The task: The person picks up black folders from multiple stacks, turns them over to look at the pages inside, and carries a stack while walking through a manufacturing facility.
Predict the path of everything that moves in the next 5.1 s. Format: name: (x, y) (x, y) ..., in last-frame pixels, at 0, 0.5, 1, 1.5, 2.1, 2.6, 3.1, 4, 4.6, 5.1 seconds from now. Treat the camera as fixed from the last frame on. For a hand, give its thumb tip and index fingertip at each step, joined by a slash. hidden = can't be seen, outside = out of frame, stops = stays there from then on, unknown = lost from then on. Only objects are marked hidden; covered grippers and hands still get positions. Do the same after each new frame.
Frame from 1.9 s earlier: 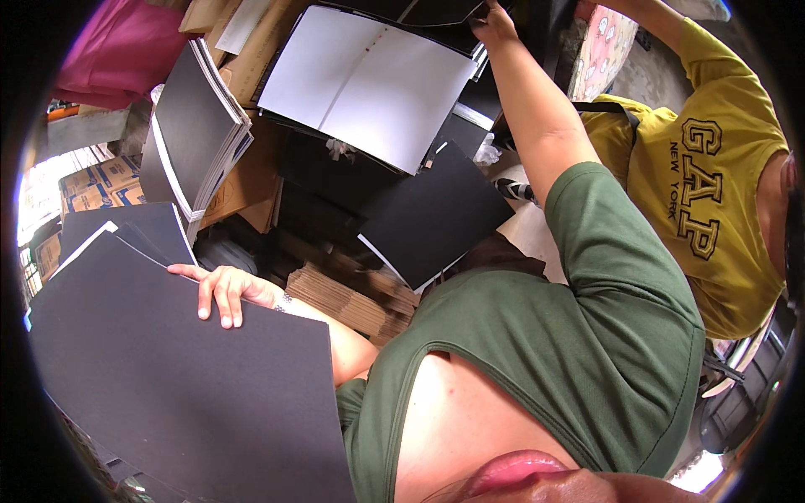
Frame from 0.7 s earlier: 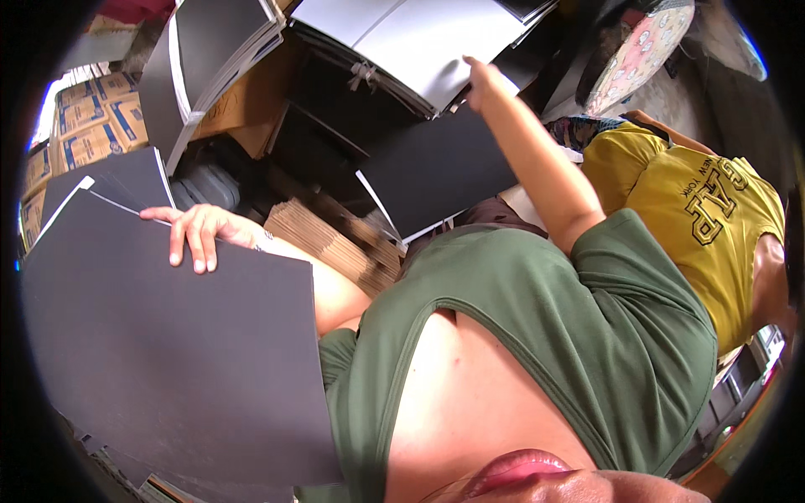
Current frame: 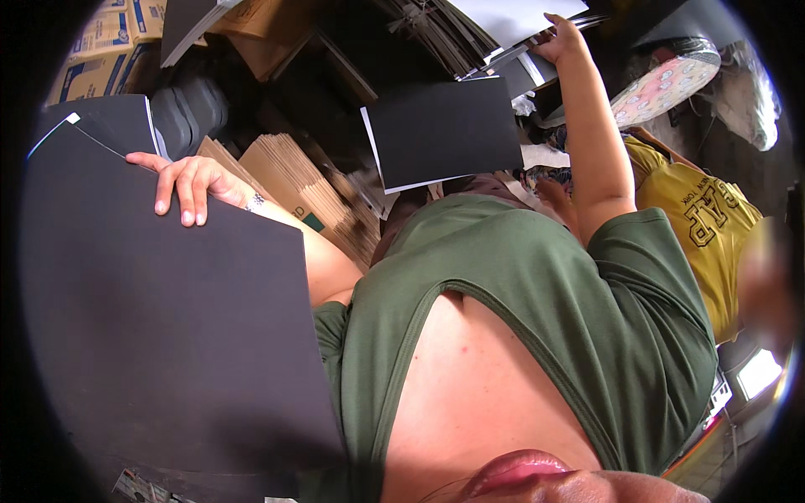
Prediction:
stack of black folders: (170, 314) (185, 333) (195, 336) (202, 345) (208, 352) (221, 331) (224, 329) (214, 330) (209, 335) (198, 337)
large white sheet: (516, 18) (516, 18) (516, 18) (516, 18) (516, 18) outside outside outside outside outside
left hand: (150, 205)/(135, 147) (151, 250)/(128, 199) (152, 260)/(126, 213) (160, 276)/(132, 225) (170, 286)/(139, 255) (183, 264)/(159, 235) (182, 270)/(158, 245) (174, 266)/(153, 234) (178, 267)/(152, 238) (171, 271)/(142, 242)
right hand: (551, 16)/(547, 18) (507, 57)/(499, 58) (522, 40)/(516, 39) (519, 48)/(513, 50) outside (472, 2)/outside (499, 20)/(481, 6) (504, 33)/(498, 26) outside outside

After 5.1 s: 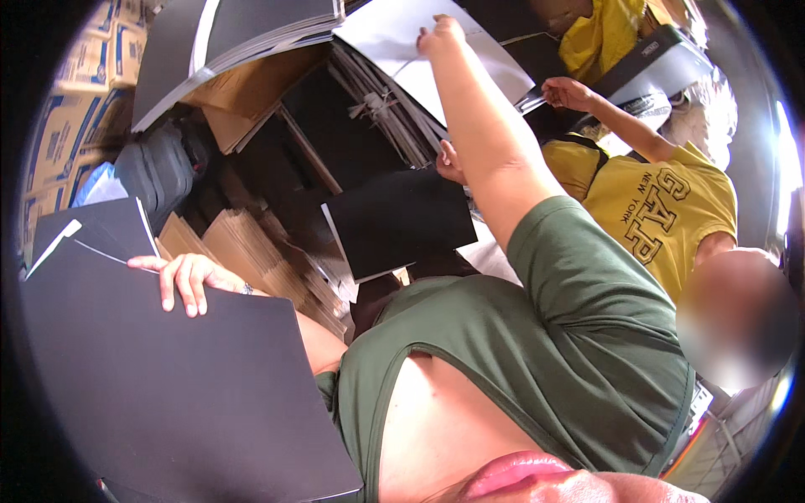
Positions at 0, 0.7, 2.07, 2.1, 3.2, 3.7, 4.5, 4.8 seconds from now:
stack of black folders: (174, 371) (184, 389) (210, 365) (210, 366) (205, 373) (212, 377) (214, 379) (220, 375)
large white sheet: (421, 57) (426, 61) (513, 35) stops
left hand: (154, 298)/(132, 258) (155, 296)/(131, 242) (166, 251)/(141, 200) (166, 254)/(141, 203) (166, 307)/(146, 270) (167, 308)/(150, 276) (172, 323)/(155, 292) (171, 315)/(153, 289)
right hand: (427, 25)/(433, 27) (469, 8)/(471, 13) (442, 49)/(456, 36) (419, 74)/(434, 48) (423, 114)/(404, 88) (432, 146)/(426, 134) (440, 157)/(434, 149) (456, 180)/(450, 173)

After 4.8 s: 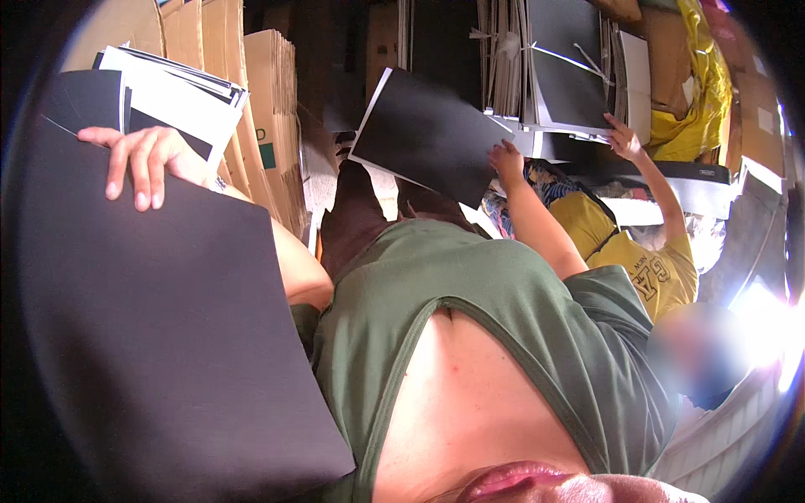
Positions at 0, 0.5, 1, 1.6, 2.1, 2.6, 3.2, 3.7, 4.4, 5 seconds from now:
stack of black folders: (157, 302) (158, 305) (157, 303) (160, 305) (161, 299) (160, 305) (139, 298) (136, 282) (202, 189) (191, 236)
left hand: (101, 181)/(87, 132) (97, 167)/(83, 117) (98, 167)/(84, 108) (96, 157)/(86, 106) (100, 159)/(86, 104) (98, 163)/(83, 105) (93, 171)/(83, 105) (111, 138)/(107, 66) (200, 38)/outside (175, 75)/(186, 6)
right hand: (494, 149)/(491, 138) (511, 125)/(510, 120) (524, 125)/(519, 122) (541, 135)/(530, 131) (546, 133)/(536, 130) (540, 126)/(530, 128) (555, 124)/(525, 125) (636, 98)/(636, 101) (621, 88)/(627, 78) (624, 82)/(623, 75)

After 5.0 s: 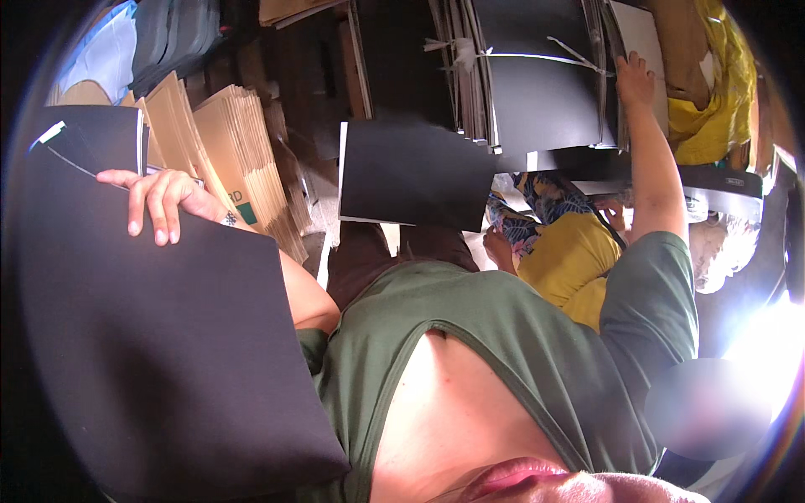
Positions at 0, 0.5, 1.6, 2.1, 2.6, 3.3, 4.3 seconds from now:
stack of black folders: (161, 327) (151, 327) (169, 300) (284, 149) (394, 112) (430, 163) (242, 207)
large white sheet: (642, 69) (622, 63) (587, 50) stops
left hand: (123, 215)/(106, 170) (113, 231)/(98, 189) (107, 255)/(92, 209) (206, 160)/(202, 126) (349, 163)/(351, 124) (371, 162)/(371, 113) (262, 126)/(290, 130)
right hand: (626, 70)/(623, 62) (597, 62)/(600, 56) (322, 12)/(300, 36) (637, 59)/(507, 1) (493, 231)/(504, 194) (456, 196)/(472, 175) (472, 170)/(480, 169)

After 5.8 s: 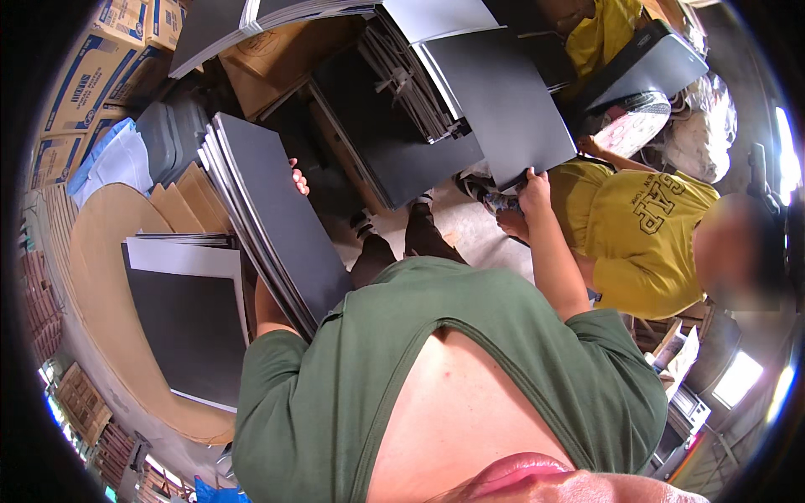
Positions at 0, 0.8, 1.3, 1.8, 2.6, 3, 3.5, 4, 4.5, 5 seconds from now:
stack of black folders: (274, 220) (298, 207) (304, 202) (297, 207) (402, 180) (403, 182) (420, 162) stops
single black folder: (497, 103) (506, 126) (511, 117) (509, 103) (519, 114) (516, 113) (513, 113) (520, 113) (487, 97) (459, 53)
left hand: (284, 165)/(299, 155) (301, 168)/(317, 159) (305, 163)/(323, 153) (298, 168)/(314, 158) (347, 177)/(354, 182) (340, 174)/(352, 182) (433, 48)/(432, 40) (440, 65)/(429, 61) (422, 68)/(422, 64) (423, 61)/(421, 58)
right hand: (531, 168)/(535, 165) (555, 194)/(552, 186) (567, 168)/(555, 165) (574, 156)/(569, 155) (563, 167)/(567, 160) (561, 173)/(568, 164) (553, 177)/(563, 165) (562, 165)/(574, 158) (517, 156)/(534, 152) (469, 107)/(477, 115)

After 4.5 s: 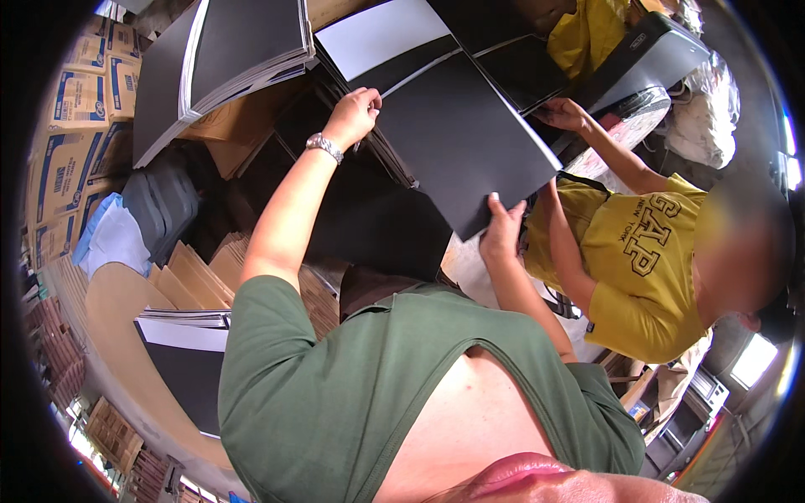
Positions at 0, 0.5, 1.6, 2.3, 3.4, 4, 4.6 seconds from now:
stack of black folders: (380, 226) (380, 226) (380, 226) (372, 232) (357, 242) (396, 144) (382, 147)
single black folder: (453, 132) (415, 84) stops
left hand: (377, 110)/(376, 105) (375, 103)/(373, 100) (367, 109)/(335, 83) (334, 229)/(340, 230) (345, 270)/(349, 257) (432, 199)/(446, 196) (236, 428)/(239, 434)
right hand: (493, 196)/(514, 184) (434, 146)/(446, 150) (474, 180)/(472, 178) (428, 213)/(448, 188) (427, 231)/(450, 205) (425, 43)/(432, 9) (288, 187)/(286, 173)

